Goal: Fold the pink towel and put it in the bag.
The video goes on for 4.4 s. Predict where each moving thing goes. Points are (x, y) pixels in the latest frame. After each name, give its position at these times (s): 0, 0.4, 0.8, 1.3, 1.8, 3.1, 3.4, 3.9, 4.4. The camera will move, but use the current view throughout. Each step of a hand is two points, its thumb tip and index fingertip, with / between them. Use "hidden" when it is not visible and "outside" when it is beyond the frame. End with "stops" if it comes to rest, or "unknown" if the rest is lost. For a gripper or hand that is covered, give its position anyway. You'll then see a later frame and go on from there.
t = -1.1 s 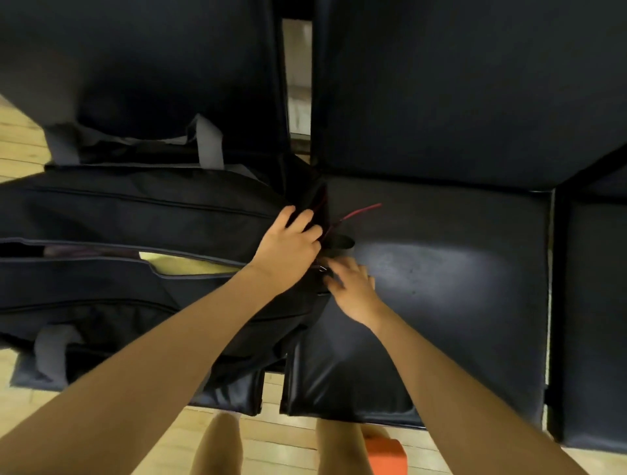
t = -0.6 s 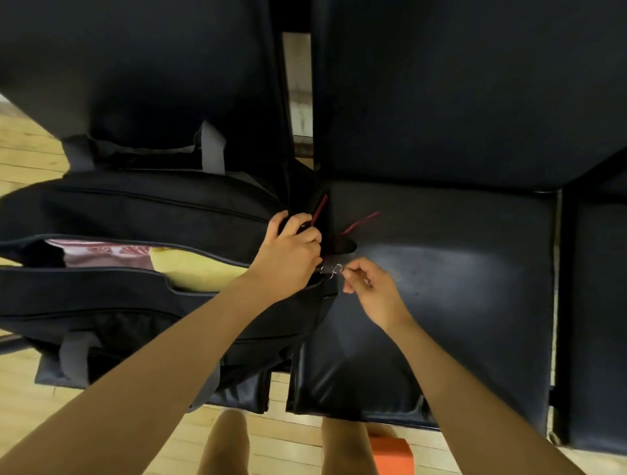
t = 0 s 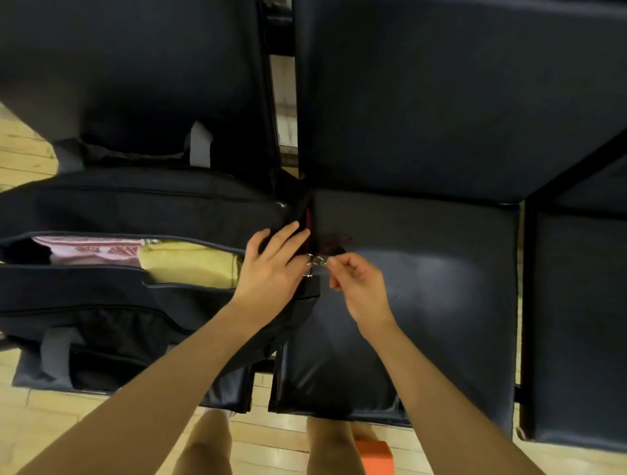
black duffel bag with gray handles: (152, 266) (145, 265) (152, 263) (142, 267) (105, 273) (70, 268) (67, 266) (48, 270) (37, 259)
left hand: (303, 260)/(300, 259) (291, 241)/(288, 244) (296, 241)/(289, 242) (224, 248)/(218, 251) (195, 244)/(192, 249) (43, 253)/(35, 250) outside outside outside
right hand: (329, 261)/(326, 271) (299, 268)/(285, 266) (306, 265)/(304, 267) (332, 262)/(328, 266) (230, 282)/(251, 268) (163, 264)/(160, 258) (70, 269)/(56, 226) (16, 268)/(7, 238) outside

